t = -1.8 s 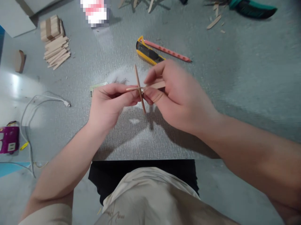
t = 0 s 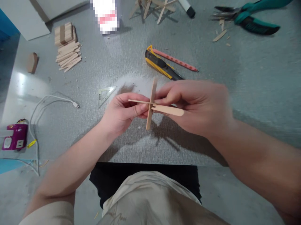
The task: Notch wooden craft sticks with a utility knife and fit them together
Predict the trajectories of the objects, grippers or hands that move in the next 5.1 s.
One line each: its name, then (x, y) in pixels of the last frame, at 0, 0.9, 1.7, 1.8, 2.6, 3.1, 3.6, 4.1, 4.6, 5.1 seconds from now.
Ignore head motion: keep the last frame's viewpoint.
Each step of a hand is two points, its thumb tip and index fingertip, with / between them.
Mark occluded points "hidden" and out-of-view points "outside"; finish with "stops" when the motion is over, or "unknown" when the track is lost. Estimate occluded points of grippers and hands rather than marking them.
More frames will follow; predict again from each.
cross of two wooden craft sticks: (152, 105) (147, 106) (145, 104) (145, 103) (145, 104) (144, 106) (144, 104) (144, 104) (146, 100) (150, 98)
notched wooden craft stick: (141, 102) (138, 108) (140, 102) (140, 101) (138, 106) (137, 107) (138, 104) (137, 104) (139, 100) (144, 98)
left hand: (155, 107)/(147, 103) (139, 93)/(143, 85) (141, 104)/(143, 103) (142, 103)/(143, 103) (144, 109)/(146, 102) (142, 111)/(151, 87) (143, 107)/(149, 90) (145, 107)/(149, 90) (142, 99)/(148, 86) (139, 99)/(144, 92)
right hand: (148, 115)/(162, 115) (150, 107)/(154, 115) (148, 105)/(153, 112) (149, 104)/(155, 113) (150, 109)/(149, 114) (148, 109)/(149, 115) (148, 106)/(149, 111) (151, 105)/(154, 115) (150, 101)/(151, 103) (151, 98)/(158, 97)

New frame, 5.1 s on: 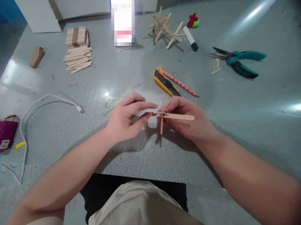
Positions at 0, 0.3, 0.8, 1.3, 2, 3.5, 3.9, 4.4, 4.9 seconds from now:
cross of two wooden craft sticks: (163, 116) (163, 119) (161, 119) (165, 129) (164, 134) (155, 118) stops
notched wooden craft stick: (157, 114) (158, 118) (155, 117) (158, 131) (158, 137) (152, 123) stops
left hand: (152, 115)/(157, 110) (157, 123)/(164, 118) (156, 122)/(163, 117) (162, 135)/(176, 120) (162, 141)/(178, 126) (161, 130)/(171, 107) (164, 132)/(176, 109) (163, 131)/(175, 109) (161, 127)/(173, 108)
right hand: (164, 117)/(168, 115) (163, 120)/(165, 118) (160, 119)/(161, 118) (166, 127)/(165, 127) (165, 131)/(162, 134) (161, 123)/(154, 123) (162, 123)/(156, 125) (162, 123)/(158, 124) (160, 121)/(157, 122)

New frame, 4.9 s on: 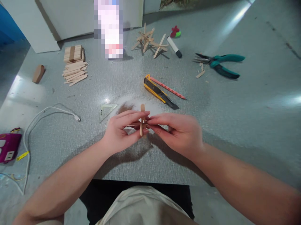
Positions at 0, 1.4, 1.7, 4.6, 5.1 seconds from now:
yellow and black utility knife: (159, 92) (159, 92) (159, 92) hidden (126, 133)
cross of two wooden craft sticks: (144, 122) (150, 110) (145, 115) stops
notched wooden craft stick: (142, 127) (123, 112) (126, 121) (126, 130) (126, 129)
left hand: (149, 131)/(155, 114) (122, 112)/(119, 111) (122, 124)/(122, 125) (123, 140)/(125, 141) (123, 140)/(123, 147)
right hand: (149, 126)/(146, 126) (155, 112)/(154, 115) (159, 106)/(153, 103) unknown

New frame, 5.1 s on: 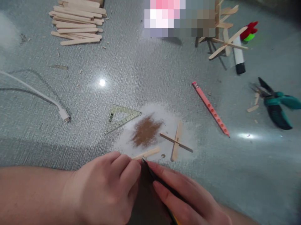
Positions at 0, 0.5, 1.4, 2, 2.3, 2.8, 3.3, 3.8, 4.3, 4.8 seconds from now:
yellow and black utility knife: (168, 201) (169, 193) (166, 191) (167, 197) (167, 197) (166, 198) (167, 198) (169, 200) stops
left hand: (138, 181)/(132, 185) (137, 178)/(132, 187) (137, 177)/(131, 186) (138, 173)/(134, 187) (141, 171)/(137, 184) (140, 172)/(135, 185) (141, 171)/(137, 184) stops
right hand: (161, 188)/(147, 188) (156, 185)/(143, 190) (151, 194)/(142, 183) (164, 187)/(151, 180) unknown

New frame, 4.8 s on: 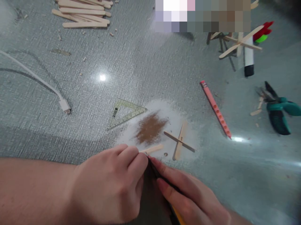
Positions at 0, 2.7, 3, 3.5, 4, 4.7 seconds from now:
yellow and black utility knife: (170, 200) (187, 213) (194, 220) outside (171, 210) (154, 190)
left hand: (145, 168)/(141, 181) (140, 172)/(135, 173) (141, 166)/(134, 169) (137, 170)/(133, 160) (132, 174)/(134, 168) (133, 170)/(131, 171)
right hand: (162, 182)/(152, 163) (165, 184)/(163, 182) (173, 185)/(162, 180) (191, 219)/(193, 190) (168, 212)/(161, 183) (156, 204)/(151, 175)

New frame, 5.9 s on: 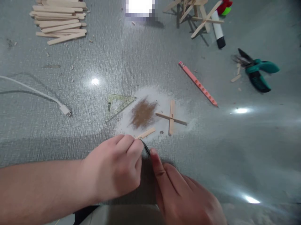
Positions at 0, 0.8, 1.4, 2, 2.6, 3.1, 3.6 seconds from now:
yellow and black utility knife: (150, 156) (150, 154) (149, 154) (161, 165) (263, 163) (176, 192) (170, 189)
left hand: (137, 152)/(135, 158) (137, 148)/(131, 162) (140, 150)/(133, 162) (136, 148)/(133, 155) (129, 151)/(136, 147) (138, 157)/(138, 151) (138, 156)/(135, 158)
right hand: (157, 175)/(152, 153) (159, 172)/(151, 153) (161, 173)/(151, 153) (166, 173)/(157, 153) (213, 167)/(198, 148) (159, 166)/(150, 161) (155, 167)/(146, 159)

